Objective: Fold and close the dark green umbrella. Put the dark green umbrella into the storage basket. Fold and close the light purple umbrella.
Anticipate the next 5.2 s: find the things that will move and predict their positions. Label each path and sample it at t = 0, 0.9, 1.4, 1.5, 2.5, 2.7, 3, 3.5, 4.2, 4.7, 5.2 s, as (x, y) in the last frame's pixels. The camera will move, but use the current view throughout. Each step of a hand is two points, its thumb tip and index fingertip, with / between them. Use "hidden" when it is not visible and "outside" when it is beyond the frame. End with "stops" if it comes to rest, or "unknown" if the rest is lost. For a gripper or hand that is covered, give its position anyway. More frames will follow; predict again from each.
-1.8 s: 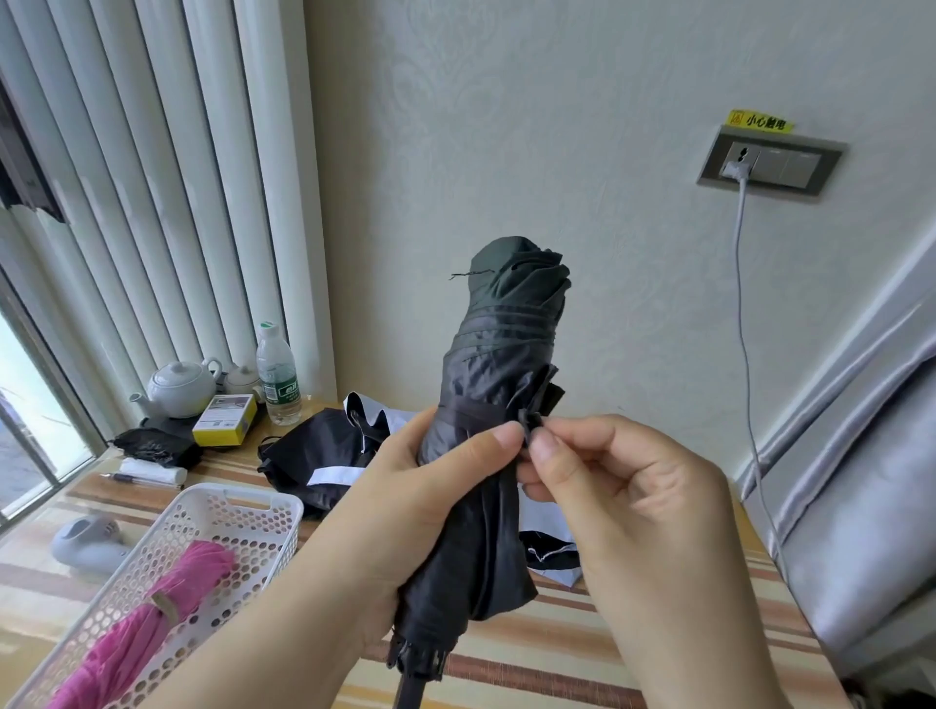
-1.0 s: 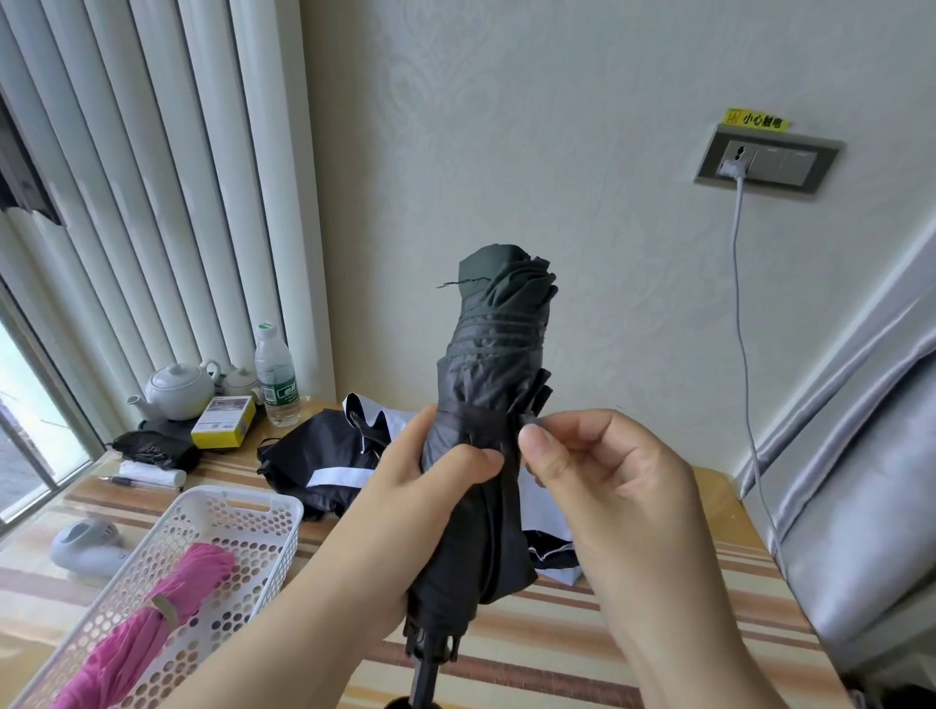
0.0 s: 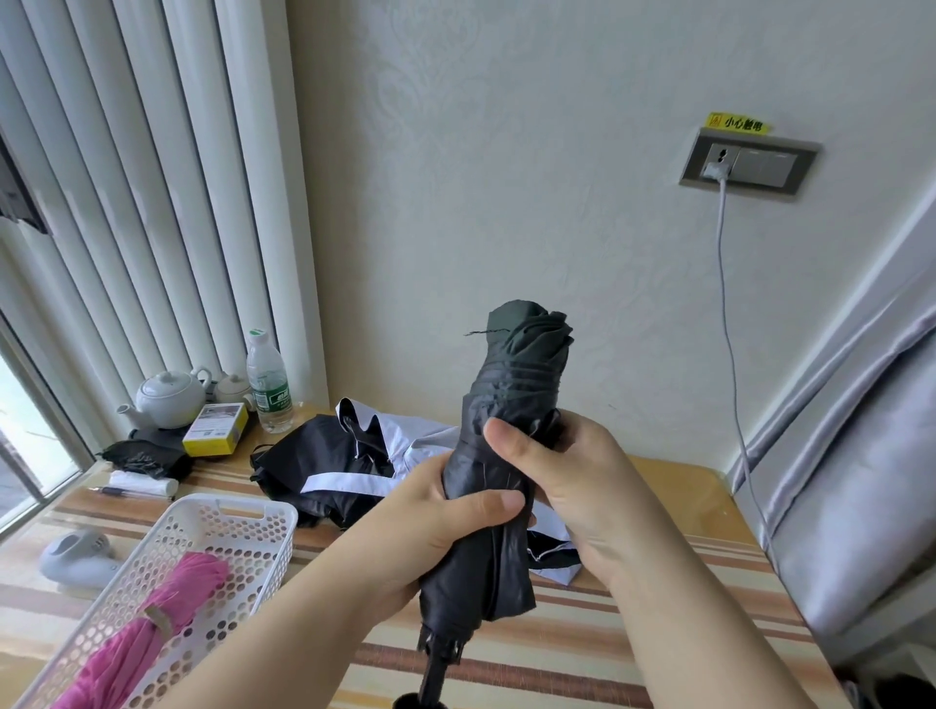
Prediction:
dark green folding umbrella: (487, 494) (468, 477) (383, 497) (367, 501) (155, 645) (179, 635) (221, 595) stops
light purple folding umbrella: (424, 446) (424, 446) (424, 446) (424, 446) (424, 446) (424, 446) (424, 446) (458, 416) (482, 383) (507, 373) (518, 431)
left hand: (523, 506)/(531, 489) (421, 609)/(435, 616) (343, 570)/(349, 608) (326, 575)/(343, 605) (143, 672)/(105, 693) outside/(132, 699) (277, 575)/(253, 550) (450, 548)/(441, 557) (464, 533)/(466, 547) (500, 460)/(503, 465) (502, 434)/(475, 402)
right hand: (485, 430)/(483, 432) (477, 381)/(489, 369) (389, 405)/(396, 396) (370, 412)/(376, 399) (284, 567)/(279, 571) (344, 558)/(333, 569) (421, 547)/(413, 558) (505, 510)/(514, 499) (475, 484)/(488, 503) (516, 443)/(528, 446) (492, 465)/(518, 430)

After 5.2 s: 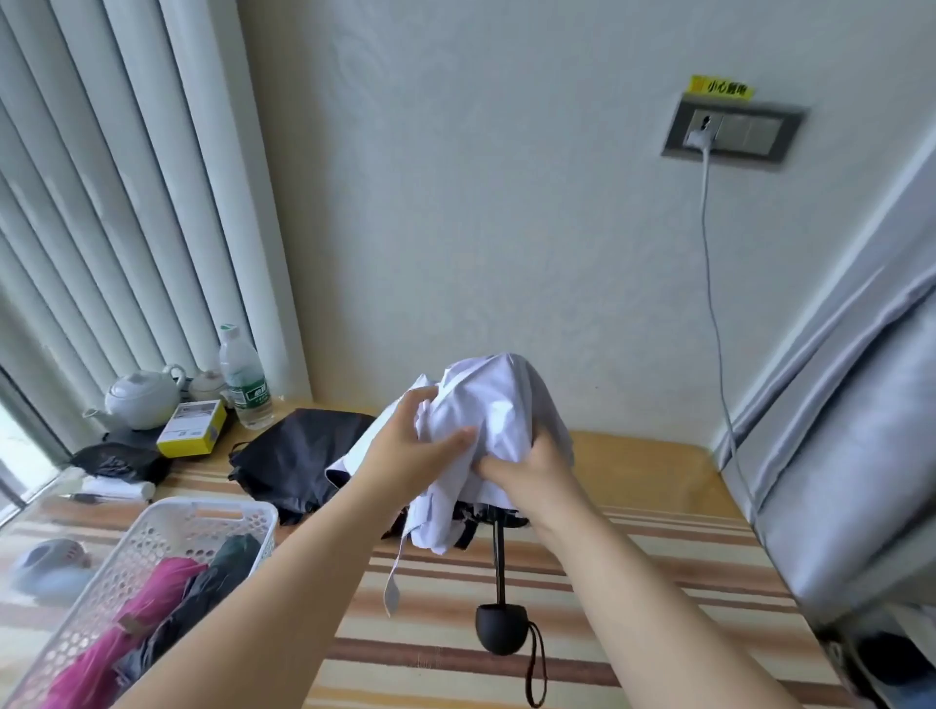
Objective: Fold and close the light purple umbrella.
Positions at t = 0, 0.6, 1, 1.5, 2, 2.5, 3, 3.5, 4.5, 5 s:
light purple folding umbrella: (475, 436) (461, 479) (456, 466) (451, 466) (455, 447) (464, 469) (412, 566) (410, 538) (450, 650) (460, 650)
left hand: (479, 426)/(450, 393) (462, 462)/(462, 426) (387, 479)/(388, 474) (425, 466)/(392, 446) (419, 491)/(403, 515) (363, 429)/(352, 423) (440, 458)/(445, 426) (422, 473)/(413, 435) (473, 599)/(490, 553) (484, 599)/(500, 558)
right hand: (471, 458)/(498, 419) (451, 496)/(476, 446) (496, 465)/(502, 466) (483, 470)/(485, 458) (485, 458)/(505, 436) (504, 468)/(500, 438) (431, 503)/(422, 500) (439, 467)/(437, 418) (494, 597)/(475, 564) (516, 609)/(505, 580)

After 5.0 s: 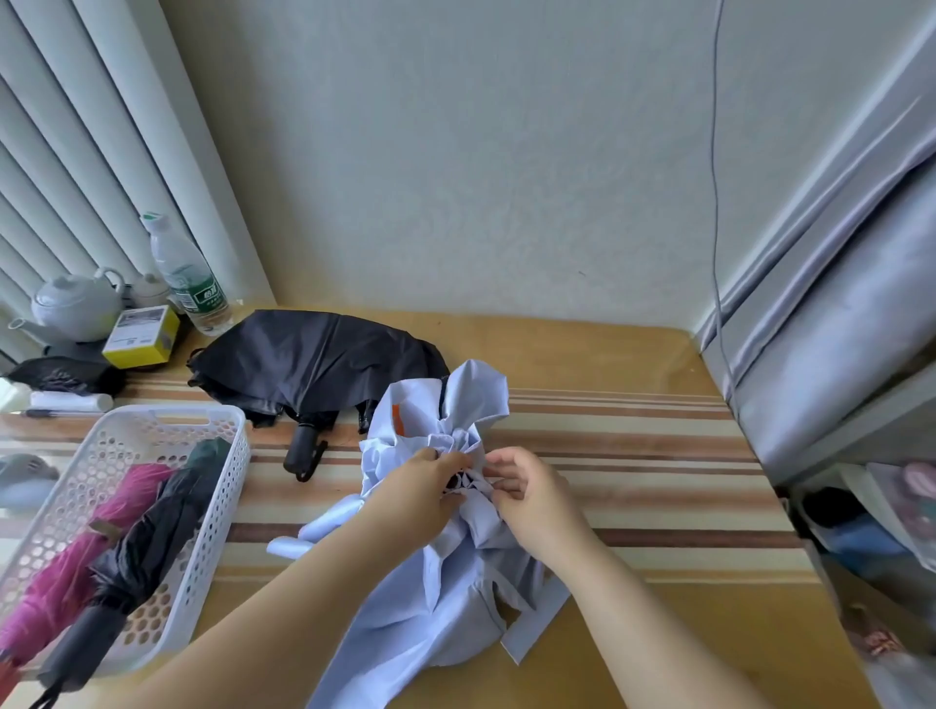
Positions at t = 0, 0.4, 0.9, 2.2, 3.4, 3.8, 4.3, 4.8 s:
left hand: (462, 480)/(477, 441) (453, 464)/(455, 440) (459, 476)/(458, 440) (462, 465)/(444, 461) (440, 495)/(456, 491) (435, 480)/(440, 497) (436, 485)/(439, 497) (421, 485)/(433, 488)
right hand: (493, 487)/(481, 461) (492, 493)/(478, 472) (462, 505)/(470, 504) (501, 520)/(500, 512) (502, 494)/(481, 471) (555, 467)/(545, 448) (544, 481)/(542, 476) (533, 469)/(539, 462)

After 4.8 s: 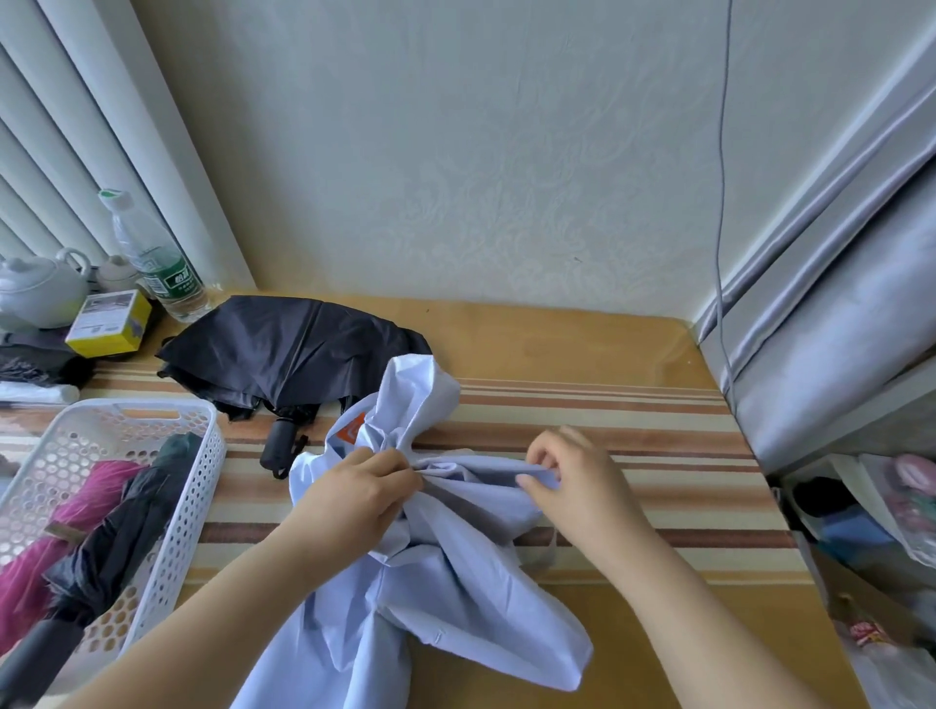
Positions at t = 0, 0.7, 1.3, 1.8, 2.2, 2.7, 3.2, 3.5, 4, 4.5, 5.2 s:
left hand: (400, 490)/(413, 492) (420, 503)/(430, 512) (411, 496)/(431, 492) (419, 490)/(436, 497) (429, 485)/(437, 480) (439, 487)/(451, 476) (441, 490)/(450, 479) (411, 474)/(424, 475) (414, 481)/(423, 481) (412, 487)/(414, 483) (407, 486)/(410, 479)
right hand: (520, 473)/(527, 465) (450, 487)/(430, 484) (473, 486)/(451, 476) (478, 476)/(477, 491) (484, 486)/(483, 487) (486, 484)/(502, 496) (518, 510)/(514, 511) (552, 492)/(538, 487) (553, 493)/(568, 479) (604, 468)/(588, 459) (576, 438)/(577, 448)

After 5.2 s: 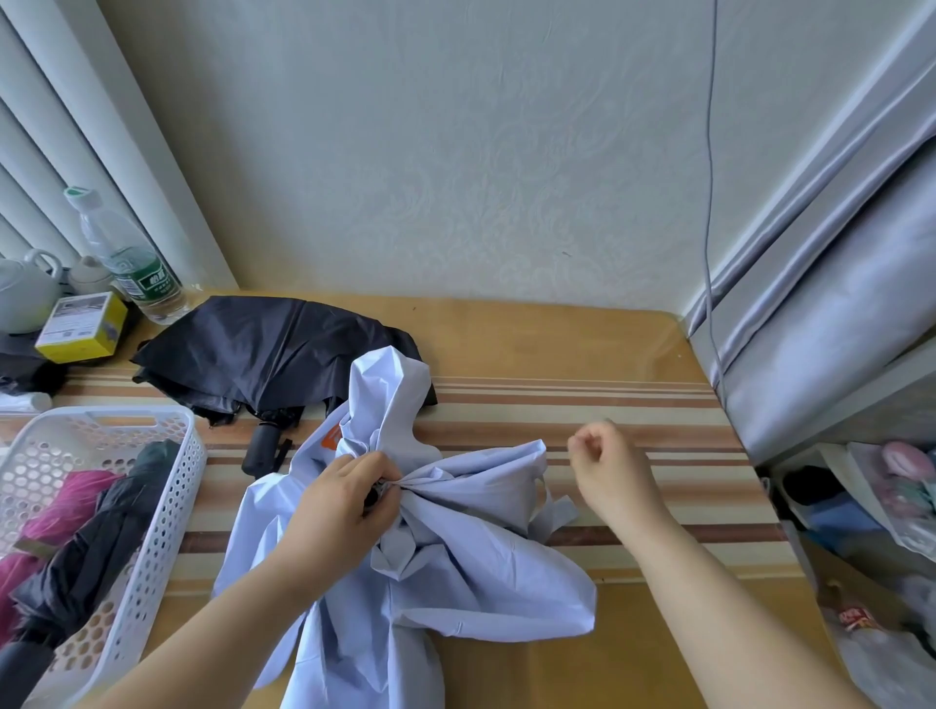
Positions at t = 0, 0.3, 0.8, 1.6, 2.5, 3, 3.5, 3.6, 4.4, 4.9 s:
light purple folding umbrella: (398, 529) (401, 531) (403, 534) (416, 539) (421, 536) (415, 531) (412, 535) (414, 534) (401, 535) (406, 529)
left hand: (391, 493)/(394, 485) (398, 500)/(404, 496) (400, 503)/(405, 502) (410, 512)/(409, 515) (420, 508)/(425, 505) (414, 506)/(415, 501) (420, 507)/(410, 508) (423, 508)/(415, 507) (418, 504)/(433, 499) (415, 523)/(414, 464)
right hand: (565, 437)/(567, 447) (519, 466)/(519, 476) (535, 455)/(553, 470) (576, 442)/(557, 437) (586, 436)/(552, 442) (546, 461)/(552, 443) (484, 524)/(494, 509) (490, 526)/(500, 511) (431, 501)/(431, 507) (429, 516)/(420, 505)

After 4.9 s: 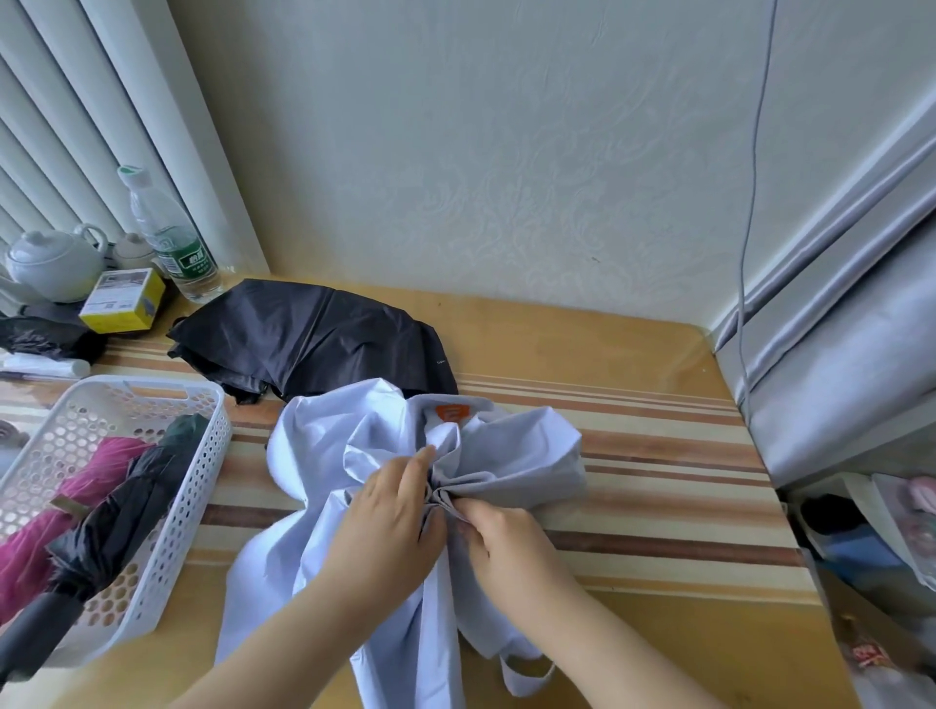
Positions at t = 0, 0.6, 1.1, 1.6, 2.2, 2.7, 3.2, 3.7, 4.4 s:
left hand: (433, 514)/(436, 456) (419, 517)/(450, 509) (417, 510)/(434, 502) (421, 510)/(438, 477) (426, 507)/(441, 481) (413, 518)/(435, 483) (421, 493)/(440, 476) (431, 506)/(449, 492) (453, 506)/(468, 474)
right hand: (448, 508)/(438, 497) (474, 472)/(459, 465) (511, 434)/(503, 415) (463, 486)/(461, 505) (491, 483)/(454, 461) (542, 454)/(526, 468) (597, 440)/(576, 459) (639, 433)/(630, 453) (477, 514)/(484, 528)

